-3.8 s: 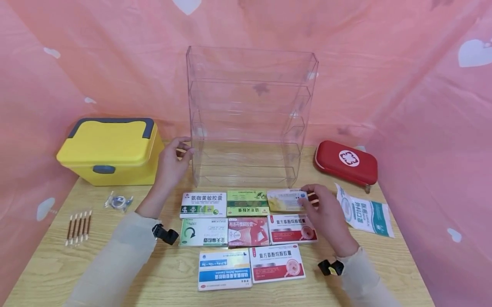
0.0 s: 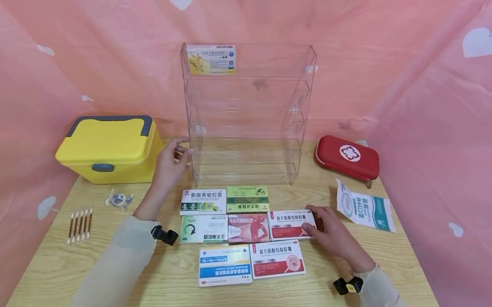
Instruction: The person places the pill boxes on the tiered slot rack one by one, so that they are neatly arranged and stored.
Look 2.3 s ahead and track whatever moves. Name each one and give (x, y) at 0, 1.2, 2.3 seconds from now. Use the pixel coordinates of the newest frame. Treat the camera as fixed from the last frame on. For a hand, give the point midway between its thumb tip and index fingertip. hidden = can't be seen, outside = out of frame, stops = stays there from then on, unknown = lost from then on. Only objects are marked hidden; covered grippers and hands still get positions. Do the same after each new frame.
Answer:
red and white pill box: (293, 224) (298, 223) (275, 41)
right hand: (312, 216) (329, 220) (310, 30)

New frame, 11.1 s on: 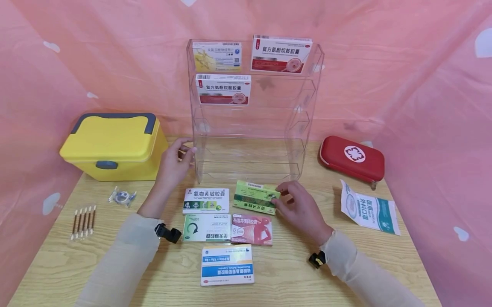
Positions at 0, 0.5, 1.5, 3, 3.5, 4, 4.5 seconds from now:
lime green pill box: (256, 197) (255, 202) (284, 72) (283, 89) stops
pink-red pill box: (251, 229) (251, 229) (251, 229) (251, 229) (253, 229) (252, 229) (258, 208)
right hand: (283, 197) (283, 203) (317, 63) (300, 149) (282, 228) (276, 224) (282, 206)

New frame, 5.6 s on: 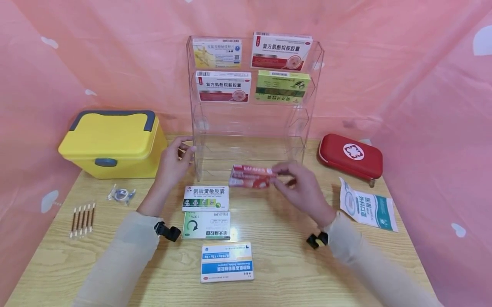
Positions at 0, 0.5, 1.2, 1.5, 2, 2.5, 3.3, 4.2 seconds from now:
pink-red pill box: (251, 177) (221, 103) (221, 116) stops
blue and white pill box: (227, 262) (227, 262) (227, 262) (227, 262) (227, 262) (227, 261) (227, 254) (268, 150)
right hand: (280, 176) (248, 103) (246, 115) (249, 125) (263, 228) (255, 253) (256, 252) (301, 151)

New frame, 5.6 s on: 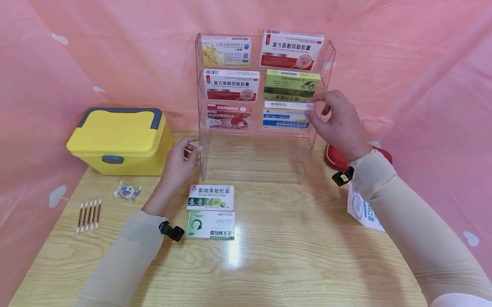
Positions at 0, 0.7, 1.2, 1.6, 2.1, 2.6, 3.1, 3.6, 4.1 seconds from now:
white pill box with green picture strip: (211, 197) (211, 197) (210, 197) (211, 197) (214, 191) (211, 198) (229, 155) (227, 143) (227, 144)
right hand: (316, 108) (263, 184) (240, 191) (237, 196) (241, 187) (241, 196) (260, 156) (255, 139) (255, 141)

